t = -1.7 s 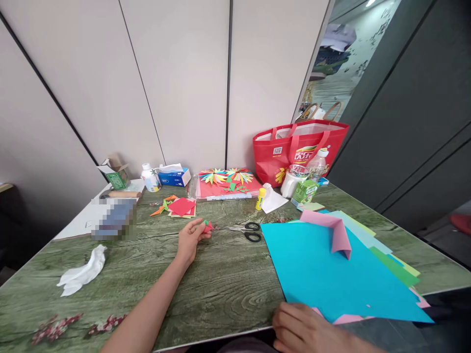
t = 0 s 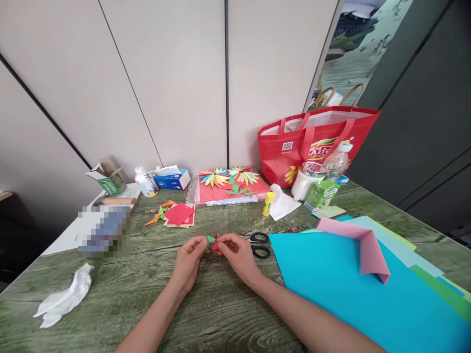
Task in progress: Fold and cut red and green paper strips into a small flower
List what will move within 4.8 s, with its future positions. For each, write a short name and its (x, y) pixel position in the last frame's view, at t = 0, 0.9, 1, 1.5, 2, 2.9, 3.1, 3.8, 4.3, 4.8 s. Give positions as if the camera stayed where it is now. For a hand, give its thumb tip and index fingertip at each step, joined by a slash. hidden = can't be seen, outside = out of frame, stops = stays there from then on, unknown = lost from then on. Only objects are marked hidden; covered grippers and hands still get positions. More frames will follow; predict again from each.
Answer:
small folded red paper piece: (216, 246) (206, 238) (208, 238) (212, 247) (212, 247) (214, 244) (214, 245) (215, 251) stops
small folded green paper piece: (210, 239) (227, 244) (221, 240) (213, 242) (216, 239) (218, 247) (220, 245) (221, 246) (213, 244) (217, 245)
left hand: (209, 242)/(210, 241) (208, 242)/(205, 234) (209, 244)/(206, 235) (211, 245)/(210, 234) (216, 249)/(215, 241) (215, 246)/(217, 241) stops
right hand: (218, 244)/(217, 244) (223, 239)/(222, 239) (220, 243)/(221, 234) (216, 247)/(216, 245) (218, 243)/(222, 244) (218, 249)/(217, 246) (218, 248)/(220, 245) (218, 250)/(216, 247) (216, 251)/(220, 240) (215, 255)/(220, 247)

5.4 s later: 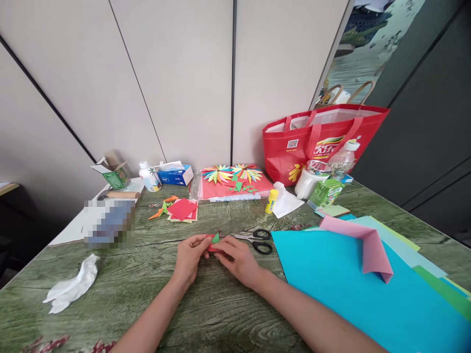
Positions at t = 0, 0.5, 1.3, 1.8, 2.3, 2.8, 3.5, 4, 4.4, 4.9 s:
small folded red paper piece: (212, 244) (215, 240) (218, 241) (218, 240) (218, 240) (218, 240) (214, 236) (212, 233) (218, 239) (219, 243)
small folded green paper piece: (216, 238) (219, 241) (226, 245) (218, 237) (220, 234) (222, 234) (220, 235) (225, 244) (219, 246) hidden
left hand: (214, 239)/(213, 238) (218, 242)/(217, 242) (220, 244)/(218, 238) (220, 243)/(221, 242) (218, 243)/(220, 244) (219, 243)/(221, 246) (218, 240)/(218, 245) (208, 233)/(208, 236) (216, 239)/(215, 242) (220, 243)/(219, 243)
right hand: (218, 254)/(210, 251) (220, 249)/(217, 252) (217, 251)/(221, 249) (221, 243)/(222, 244) (223, 241)/(221, 234) (223, 239)/(224, 238) (221, 242)/(223, 238) (227, 236)/(222, 234) (223, 240)/(223, 243) (224, 247)/(221, 249)

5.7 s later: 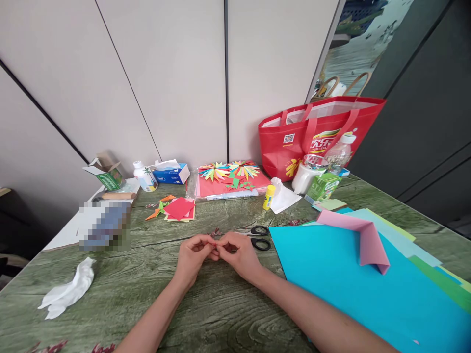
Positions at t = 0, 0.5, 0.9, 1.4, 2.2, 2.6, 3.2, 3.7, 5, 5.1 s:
small folded red paper piece: (216, 245) (215, 240) (217, 241) (214, 240) (207, 233) hidden hidden hidden hidden hidden
small folded green paper piece: hidden hidden hidden (217, 247) (217, 239) (212, 244) (216, 236) stops
left hand: (217, 244)/(216, 244) (214, 241)/(217, 239) (217, 243)/(215, 241) (214, 240)/(212, 237) (207, 234)/(206, 233) (211, 238)/(209, 237) (217, 242)/(214, 243) (217, 242)/(216, 234) stops
right hand: (217, 247)/(216, 250) (219, 242)/(217, 242) (218, 241)/(219, 246) (219, 238)/(219, 243) (220, 242)/(221, 242) (214, 250)/(209, 238) (217, 241)/(222, 239) stops

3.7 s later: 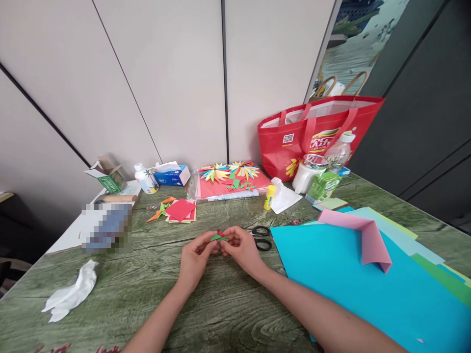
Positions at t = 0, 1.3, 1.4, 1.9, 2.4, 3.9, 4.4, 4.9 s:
left hand: (219, 243)/(217, 235) (220, 245)/(216, 238) (220, 246)/(217, 237) (220, 243)/(221, 244) (218, 243)/(216, 248) (219, 247)/(216, 249) (219, 250)/(217, 250) (217, 245)/(213, 245)
right hand: (220, 243)/(224, 238) (219, 241)/(222, 240) (220, 240)/(223, 238) (218, 244)/(223, 242) (217, 246)/(220, 243) (219, 251)/(219, 249) (220, 252)/(222, 251) (219, 247)/(221, 246)

